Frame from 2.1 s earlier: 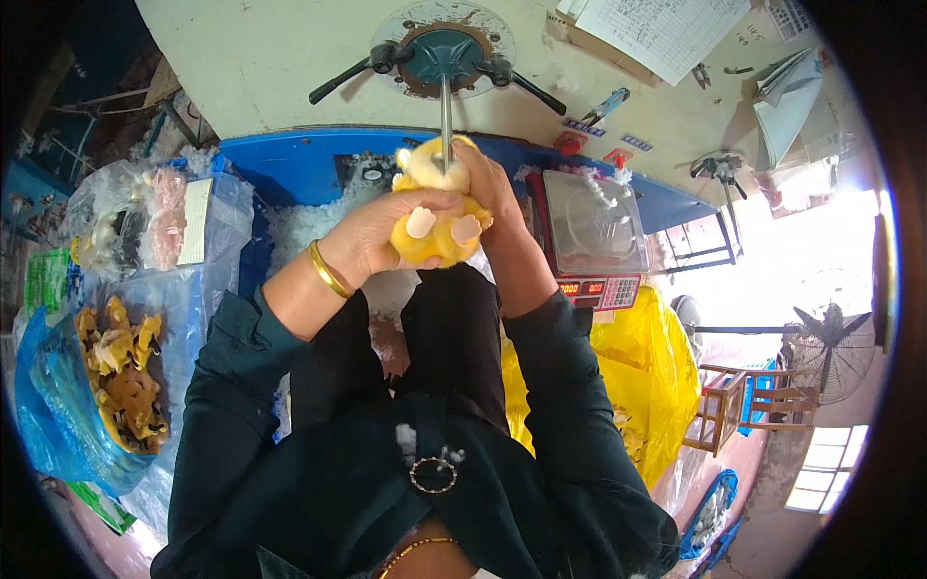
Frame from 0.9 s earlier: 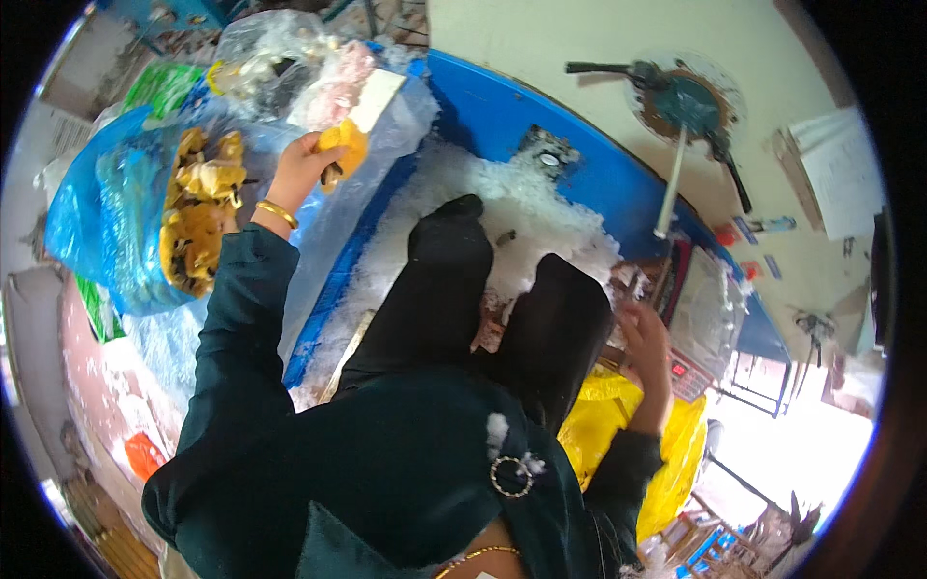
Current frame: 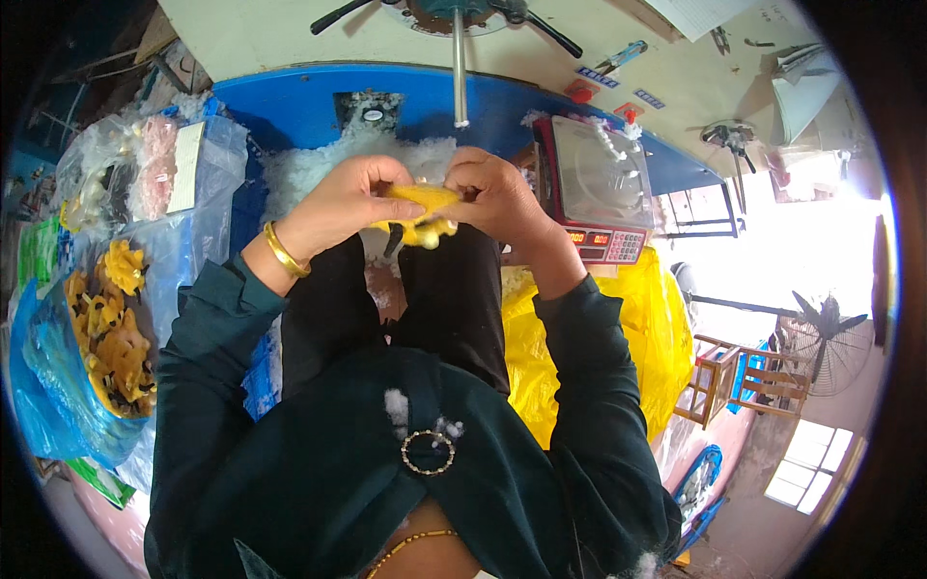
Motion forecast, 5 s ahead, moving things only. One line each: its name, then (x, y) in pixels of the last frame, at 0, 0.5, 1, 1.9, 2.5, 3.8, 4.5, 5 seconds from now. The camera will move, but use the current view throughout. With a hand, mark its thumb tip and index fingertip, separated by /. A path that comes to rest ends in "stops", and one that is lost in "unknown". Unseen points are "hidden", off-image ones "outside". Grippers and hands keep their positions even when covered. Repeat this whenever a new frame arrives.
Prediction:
yellow plush toy: (417, 211) (478, 130) (475, 136) (451, 112) (471, 135) (439, 131) (451, 118) (452, 83)
left hand: (416, 215)/(410, 205) (428, 118)/(441, 104) (427, 118)/(439, 107) (469, 59)/(445, 64) (470, 113)/(435, 118) (424, 169)/(405, 146) (462, 131)/(449, 162) (433, 137)/(436, 122)
right hand: (442, 211)/(452, 197) (496, 136)/(509, 136) (490, 149)/(506, 153) (451, 109)/(472, 130) (483, 146)/(485, 139) (493, 112)/(466, 126) (469, 85)/(447, 88) (446, 60)/(437, 57)

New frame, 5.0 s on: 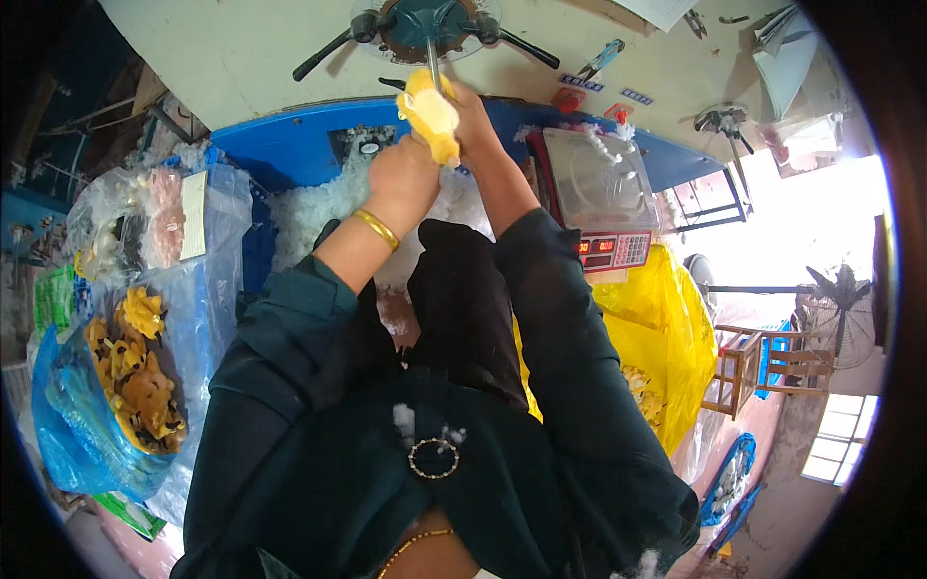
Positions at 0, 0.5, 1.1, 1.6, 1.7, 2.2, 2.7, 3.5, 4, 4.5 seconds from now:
yellow plush toy: (432, 116) (432, 105) (427, 109) (426, 123) (427, 133) (439, 130) (433, 161) (533, 185) (598, 201) (594, 208)
left hand: (423, 168)/(425, 153) (458, 124)/(464, 129) (434, 112)/(431, 123) (416, 124)/(423, 112) (414, 139)/(420, 128) (447, 119)/(466, 129) (447, 147)/(462, 154) (381, 217)/(401, 239) (357, 254)/(371, 265) (336, 277)/(349, 283)
right hand: (426, 91)/(417, 89) (438, 63)/(433, 72) (441, 65)/(440, 73) (459, 83)/(450, 93) (464, 94)/(451, 104) (426, 85)/(409, 95) (429, 113)/(421, 111) (562, 156)/(548, 156) (637, 243)/(654, 220) (610, 231)/(616, 226)

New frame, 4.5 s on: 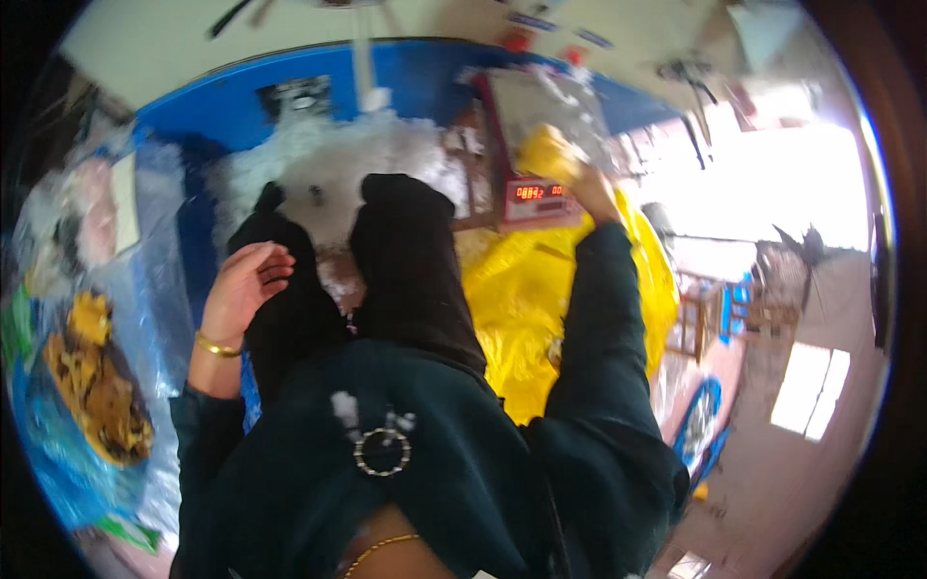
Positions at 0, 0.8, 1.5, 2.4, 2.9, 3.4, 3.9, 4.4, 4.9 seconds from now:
yellow plush toy: (549, 155) (559, 130) (560, 124) (362, 23) (463, 126) hidden hidden hidden hidden
yellow plush toy: (90, 317) (90, 317) (90, 317) (90, 317) (90, 317) (100, 303) (240, 214) (276, 197) (258, 183)
left hand: (270, 244)/(285, 249) (281, 253)/(286, 253) (269, 266)/(274, 266) (384, 80)/(369, 63) (339, 179)/(318, 138) (114, 296)/(112, 302) (194, 237)/(188, 225) (280, 206)/(281, 200) (268, 187)/(268, 189)
right hand: (567, 179)/(573, 173) (564, 163)/(577, 151) (586, 162)/(623, 137) (383, 55)/(397, 60) (479, 166)/(479, 141) (564, 237)/(567, 220) (305, 232)/(304, 220) (419, 181)/(421, 181) (394, 175)/(398, 173)

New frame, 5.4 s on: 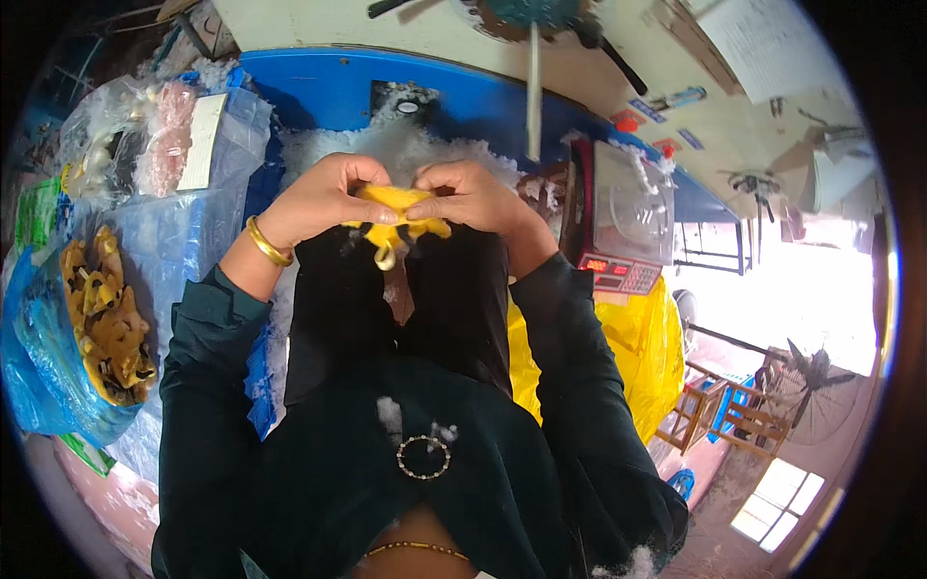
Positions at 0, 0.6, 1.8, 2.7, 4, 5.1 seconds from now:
yellow plush toy: (395, 216) (523, 160) (508, 147) (515, 186) (519, 165) (500, 126)
left hand: (396, 219)/(387, 205) (491, 157)/(503, 141) (522, 111)/(488, 111) (529, 143)/(507, 144) (466, 163)/(451, 141) (504, 159)/(488, 146)
right hand: (414, 216)/(419, 206) (546, 166)/(557, 163) (493, 155)/(520, 156) (510, 180)/(534, 182) (519, 97)/(494, 113) (503, 94)/(492, 83)

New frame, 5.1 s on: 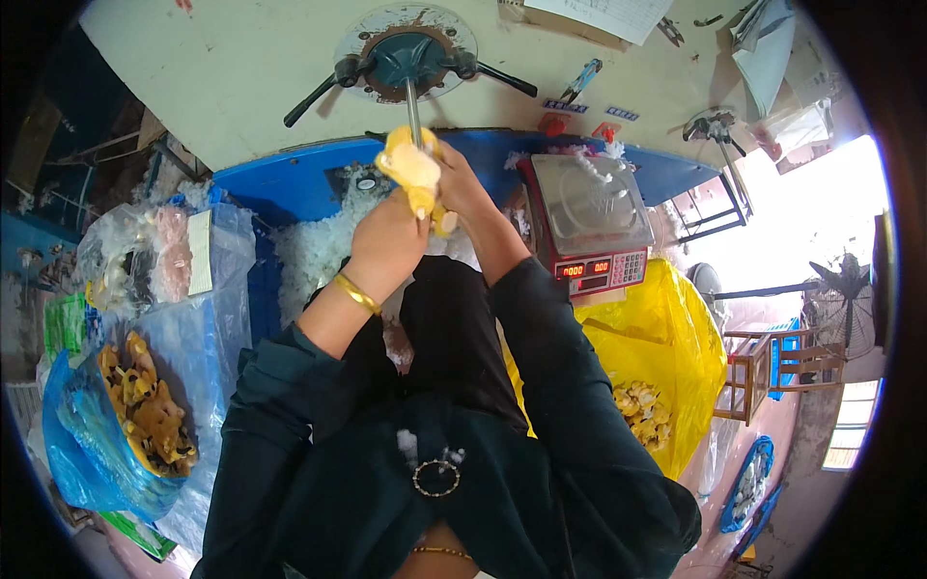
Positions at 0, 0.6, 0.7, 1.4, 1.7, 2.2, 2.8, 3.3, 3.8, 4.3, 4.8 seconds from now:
yellow plush toy: (416, 177) (416, 148) (416, 141) (409, 163) (414, 165) (411, 185) (432, 182) (423, 211) (427, 215) (590, 220) (591, 215)
left hand: (429, 203)/(415, 197) (433, 180)/(439, 180) (436, 164)/(440, 164) (413, 174)/(416, 177) (409, 170)/(413, 159) (405, 191)/(412, 179) (420, 162)/(440, 155) (421, 183)/(440, 176) (421, 192)/(448, 190) (387, 254)/(407, 266) (364, 290)/(381, 297)
right hand: (419, 148)/(410, 142) (419, 112)/(421, 118) (420, 99)/(427, 106) (433, 119)/(423, 128) (437, 129)/(422, 135) (439, 142)/(422, 146) (416, 129)/(398, 143) (421, 147)/(408, 153) (432, 160)/(418, 165) (619, 210)/(605, 231) (617, 237)/(638, 209)

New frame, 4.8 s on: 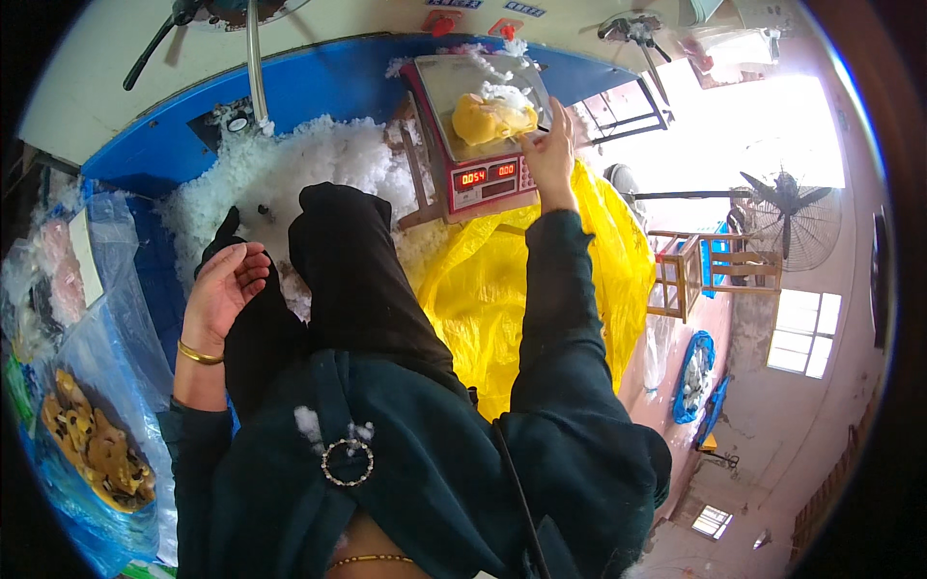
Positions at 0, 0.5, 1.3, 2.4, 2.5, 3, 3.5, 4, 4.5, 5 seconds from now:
yellow plush toy: (492, 116) (472, 152) hidden hidden hidden hidden hidden hidden hidden hidden
yellow plush toy: hidden hidden (74, 400) (233, 276) (240, 293) (268, 255) (276, 236) (296, 120) (272, 109) (279, 125)
left hand: (239, 244)/(259, 246) (226, 260)/(236, 266) (73, 410)/(70, 417) (221, 258)/(212, 255) (221, 259)/(221, 257) (245, 263)/(245, 259) (271, 255)/(271, 235) (247, 117)/(247, 102) (270, 74)/(250, 89) (285, 44)/(267, 60)
right hand: (524, 138)/(548, 107) (472, 191)/(469, 174) (461, 175)/(460, 167) (243, 271)/(240, 253) (260, 289)/(260, 270) (288, 245)/(274, 226) (302, 218)/(310, 199) (325, 114)/(341, 107) (265, 133)/(296, 115) (265, 116)/(304, 124)

